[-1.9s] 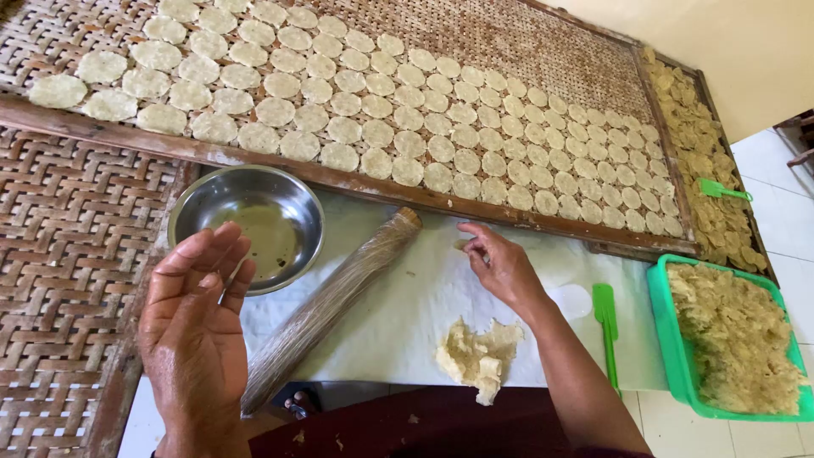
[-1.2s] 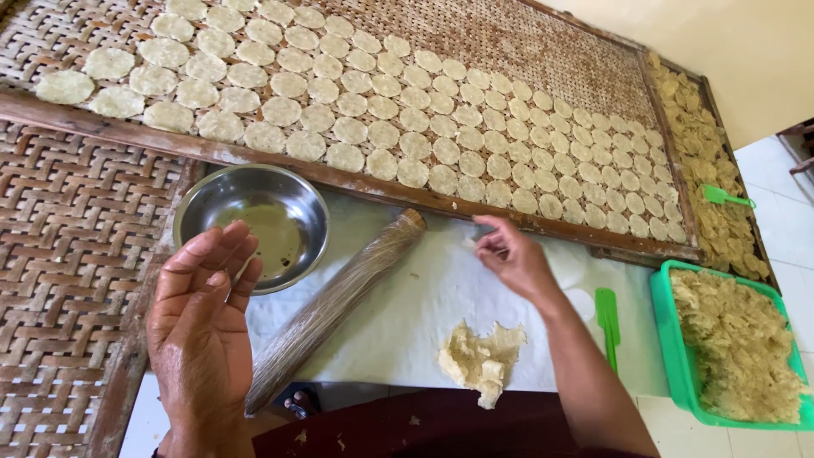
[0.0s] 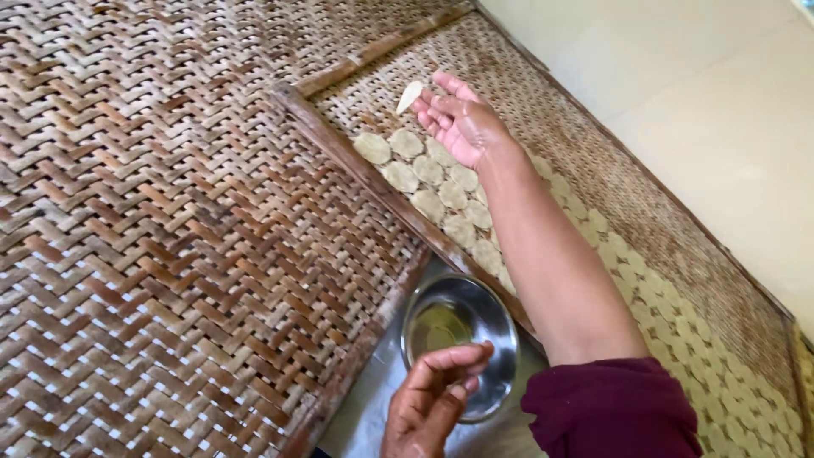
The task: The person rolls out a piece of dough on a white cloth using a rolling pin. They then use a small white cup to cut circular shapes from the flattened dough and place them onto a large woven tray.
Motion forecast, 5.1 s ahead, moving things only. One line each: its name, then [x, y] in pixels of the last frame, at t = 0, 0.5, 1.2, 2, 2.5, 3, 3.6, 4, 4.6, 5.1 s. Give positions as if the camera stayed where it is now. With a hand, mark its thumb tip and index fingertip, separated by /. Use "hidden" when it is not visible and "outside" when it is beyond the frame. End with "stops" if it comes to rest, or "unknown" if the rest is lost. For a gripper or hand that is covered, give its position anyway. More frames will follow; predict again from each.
small round dough disc: [410, 97] [413, 122] [413, 122] [430, 131] stops
left hand: [464, 392]/[474, 357] [462, 397]/[476, 359] [462, 397]/[477, 360] [488, 429]/[512, 404] outside outside outside outside outside outside
right hand: [433, 99]/[437, 75] [439, 127]/[441, 100] [451, 131]/[422, 107] outside/[671, 418] outside outside outside outside outside outside

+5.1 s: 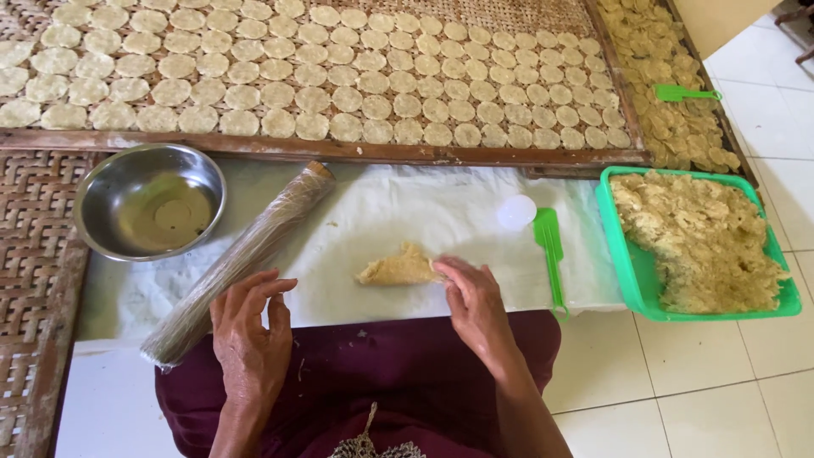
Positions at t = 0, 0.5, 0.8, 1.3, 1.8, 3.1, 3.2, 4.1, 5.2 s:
wooden rolling pin wrapped in plastic: [238, 263] [238, 263] [243, 261] [370, 266] [387, 261] [387, 235] [387, 224] [464, 257] [513, 262]
left hand: [279, 302]/[289, 289] [268, 273]/[266, 237] [260, 265]/[264, 219] [371, 287]/[394, 242] [381, 258]/[379, 218] [373, 200]/[363, 158] [371, 177]/[361, 141] [327, 152]/[348, 139] [374, 290]/[386, 276]
right hand: [448, 288]/[436, 266] [451, 257]/[446, 233] [466, 268]/[456, 249] [437, 281]/[430, 240] [427, 253]/[425, 216] [430, 189]/[431, 159] [424, 174]/[431, 141] [492, 314]/[511, 275] [531, 341]/[551, 310]

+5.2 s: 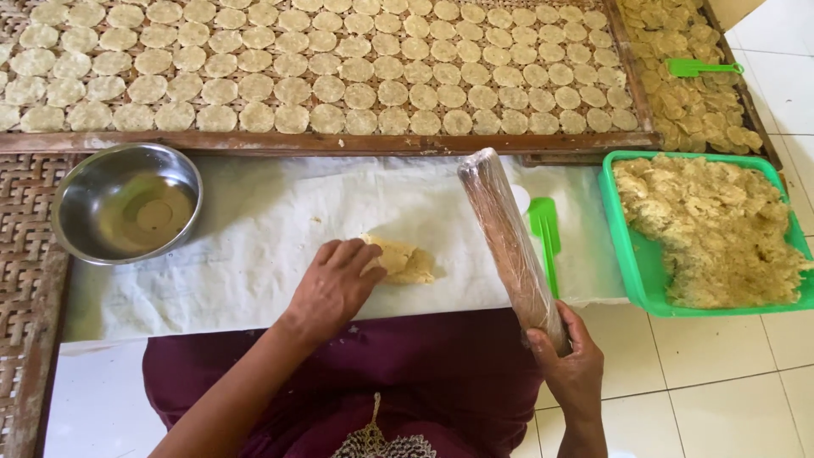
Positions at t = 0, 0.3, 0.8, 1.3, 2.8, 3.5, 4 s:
wooden rolling pin wrapped in plastic: [514, 254] [518, 254] [526, 256] [524, 256] [369, 219] [355, 226] [289, 171]
piece of yellow dough: [396, 260] [393, 260] [400, 253] [388, 208] [394, 250] [394, 250] [400, 239]
left hand: [367, 284]/[379, 269] [371, 285]/[362, 279] [380, 256]/[377, 259] [370, 199]/[388, 201] [342, 194]/[330, 151] [322, 250]/[325, 212] [268, 235]/[231, 179]
right hand: [531, 338]/[554, 305] [534, 339]/[555, 306] [539, 338]/[559, 310] [538, 339]/[556, 308] [428, 184]/[414, 155] [454, 214]/[455, 177] [391, 205]/[384, 192]

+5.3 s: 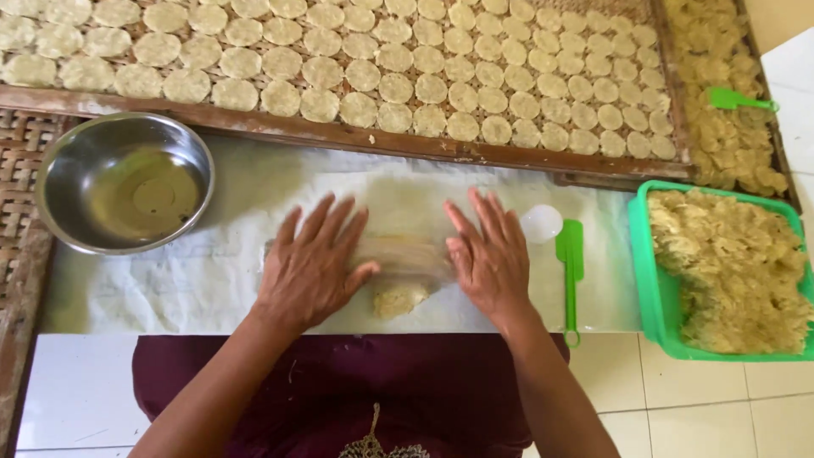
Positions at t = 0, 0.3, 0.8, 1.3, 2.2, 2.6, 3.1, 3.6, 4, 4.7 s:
wooden rolling pin wrapped in plastic: [388, 257] [390, 225] [384, 222] [386, 239] [387, 254] [393, 261] [391, 202] [393, 239] [393, 207] [392, 176]
left hand: [373, 269]/[360, 215] [367, 190]/[355, 144] [363, 191]/[350, 136] [363, 241]/[349, 190] [362, 225]/[342, 188] [365, 234]/[352, 183] [373, 142]/[364, 94] [374, 212]/[356, 153] [385, 177]/[375, 117] [381, 122]/[366, 67]
right hand: [454, 235]/[446, 201] [445, 180]/[445, 143] [443, 182]/[445, 145] [441, 231]/[459, 187] [446, 223]/[443, 196] [453, 241]/[457, 203] [447, 165]/[454, 130] [449, 223]/[452, 181] [451, 171]/[465, 131] [439, 128]/[456, 89]

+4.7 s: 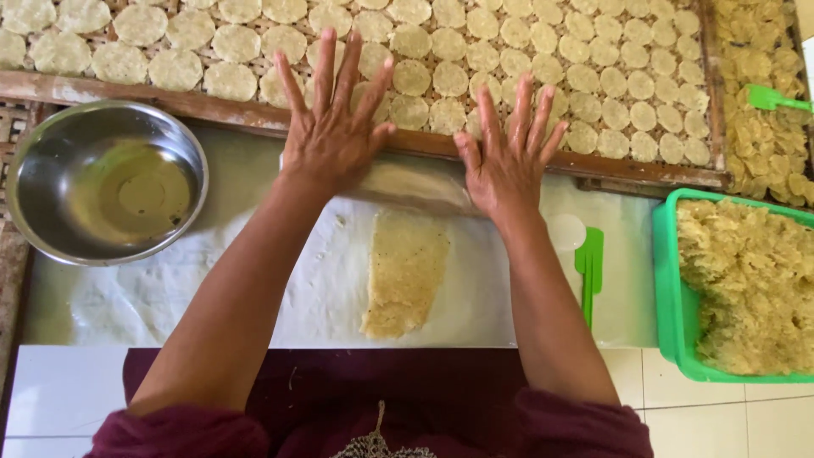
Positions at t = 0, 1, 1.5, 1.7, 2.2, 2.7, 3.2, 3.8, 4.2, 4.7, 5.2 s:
wooden rolling pin wrapped in plastic: [404, 186] [397, 301] [400, 236] [403, 221] [399, 276] [408, 221] [410, 213] [411, 236] [402, 275] [401, 270] [401, 293]
left hand: [396, 124]/[383, 56] [364, 326]/[354, 264] [387, 208]/[377, 131] [386, 161]/[368, 94] [356, 301]/[359, 247] [366, 255]/[368, 186] [380, 225]/[369, 164] [394, 196]/[387, 132] [380, 264]/[364, 210] [351, 295]/[362, 232] [377, 296]/[363, 225]
right hand: [464, 135]/[486, 87] [443, 342]/[454, 284] [457, 226]/[466, 171] [464, 189]/[476, 135] [453, 304]/[454, 255] [450, 265]/[467, 200] [448, 239]/[471, 181] [467, 202]/[474, 154] [452, 273]/[466, 225] [454, 310]/[460, 253] [446, 317]/[470, 255]

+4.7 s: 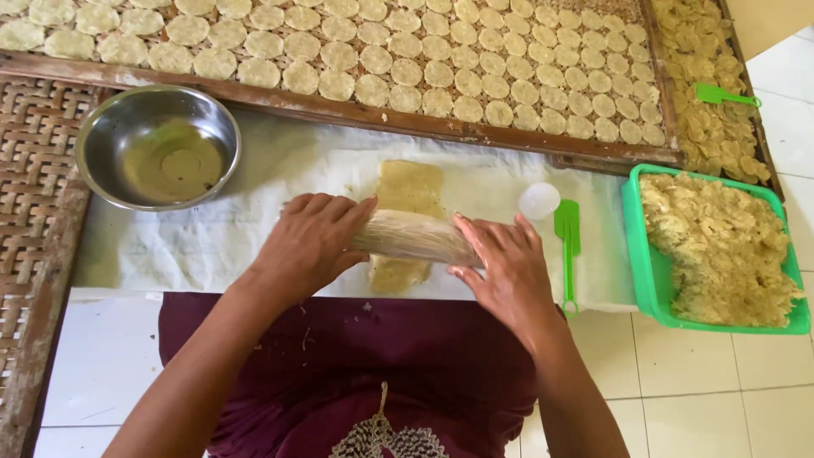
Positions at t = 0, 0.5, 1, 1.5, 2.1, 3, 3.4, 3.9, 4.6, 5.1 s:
wooden rolling pin wrapped in plastic: [404, 235] [406, 249] [405, 212] [409, 241] [409, 193] [407, 224] [409, 174] [408, 192] [409, 205] [406, 221]
left hand: [363, 259]/[372, 202] [385, 253]/[372, 196] [383, 156]/[376, 113] [384, 228]/[382, 176] [381, 129]/[382, 80] [364, 245]/[368, 205] [368, 189]/[376, 144] [378, 221]/[371, 173] [388, 165]/[381, 118] [382, 195]/[364, 161]
right hand: [452, 273]/[453, 217] [445, 264]/[461, 217] [455, 168]/[460, 131] [451, 233]/[461, 194] [452, 145]/[456, 110] [450, 256]/[445, 207] [441, 200]/[453, 154] [438, 225]/[453, 182] [457, 171]/[462, 136] [459, 198]/[457, 161]

